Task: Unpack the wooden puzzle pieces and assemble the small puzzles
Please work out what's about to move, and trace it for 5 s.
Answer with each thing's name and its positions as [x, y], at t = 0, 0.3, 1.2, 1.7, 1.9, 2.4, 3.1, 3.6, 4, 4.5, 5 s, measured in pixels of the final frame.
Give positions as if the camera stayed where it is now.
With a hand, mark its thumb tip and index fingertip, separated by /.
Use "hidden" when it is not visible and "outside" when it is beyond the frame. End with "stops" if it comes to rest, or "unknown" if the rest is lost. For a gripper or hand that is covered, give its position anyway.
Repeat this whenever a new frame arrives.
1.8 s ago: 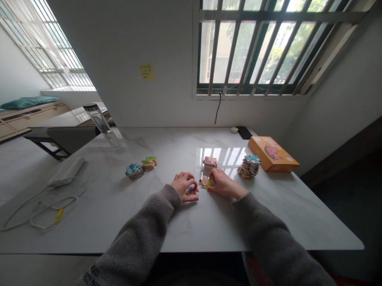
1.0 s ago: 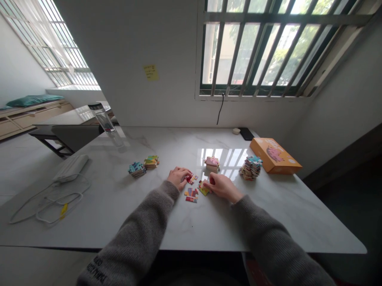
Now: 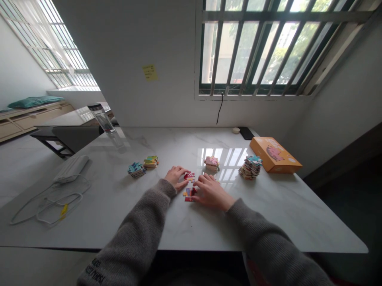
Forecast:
red and purple puzzle piece: [189, 195] [189, 195] [194, 188] [194, 192] [195, 193] [187, 187] stops
yellow-green puzzle piece: hidden hidden hidden hidden hidden hidden hidden hidden hidden [210, 182] [205, 190]
left hand: [187, 181]/[188, 172] [186, 181]/[186, 174] [180, 183]/[180, 176] [180, 184]/[181, 176] [182, 183]/[181, 176] [183, 179]/[186, 174] [185, 183]/[187, 182] [185, 193]/[187, 183] [186, 192]/[189, 180] [186, 191]/[189, 179] [189, 189]/[190, 178]
right hand: [191, 197]/[195, 188] [190, 203]/[196, 191] [197, 187]/[201, 189] [200, 197]/[198, 185] [200, 198]/[200, 187] [191, 194]/[193, 184] [191, 193]/[194, 186] [191, 192]/[193, 185] [194, 190]/[193, 182] [212, 186]/[213, 179] [206, 186]/[206, 180]

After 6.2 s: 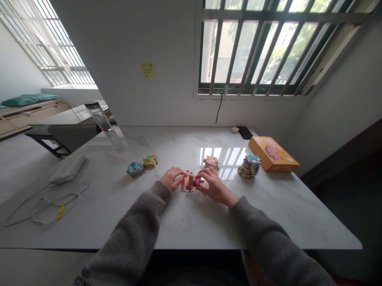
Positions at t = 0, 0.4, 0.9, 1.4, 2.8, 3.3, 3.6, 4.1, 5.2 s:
red and white puzzle piece: [186, 175] [188, 175] [188, 175] [188, 173] [188, 169] stops
red and purple puzzle piece: [184, 185] [188, 184] [188, 184] [189, 182] [188, 177] stops
yellow-green puzzle piece: hidden hidden [206, 188] [208, 187] [190, 187] stops
brown and pink puzzle piece: [194, 182] [188, 197] [189, 201] [189, 201] [189, 201] [189, 201] [190, 203] [191, 202] [190, 198]
left hand: [184, 176]/[186, 178] [185, 181]/[186, 183] [183, 185]/[187, 185] [182, 188]/[187, 182] [182, 192]/[189, 180] [187, 192]/[188, 183] [186, 191]/[188, 182] [185, 189]/[187, 182] [188, 189]/[188, 181]
right hand: [196, 187]/[195, 180] [191, 206]/[189, 201] [212, 191]/[209, 182] [212, 193]/[212, 183] [196, 192]/[194, 185] [195, 193]/[192, 185] [196, 199]/[195, 194] [198, 207]/[195, 195] [210, 169]/[206, 165]

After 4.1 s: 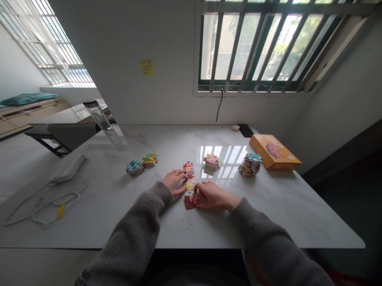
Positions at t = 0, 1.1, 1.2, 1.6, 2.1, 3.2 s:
bright pink puzzle piece: [211, 159] [211, 160] [211, 160] [213, 160] [210, 161] [195, 184]
left hand: [185, 188]/[187, 180] [188, 188]/[188, 179] [191, 186]/[191, 176] [196, 190]/[197, 176] [195, 192]/[194, 180] [195, 189]/[194, 176]
right hand: [198, 206]/[195, 194] [210, 167]/[207, 163] [213, 164]/[210, 159] [214, 164]/[212, 161] [212, 167]/[211, 158] [201, 187]/[198, 182]

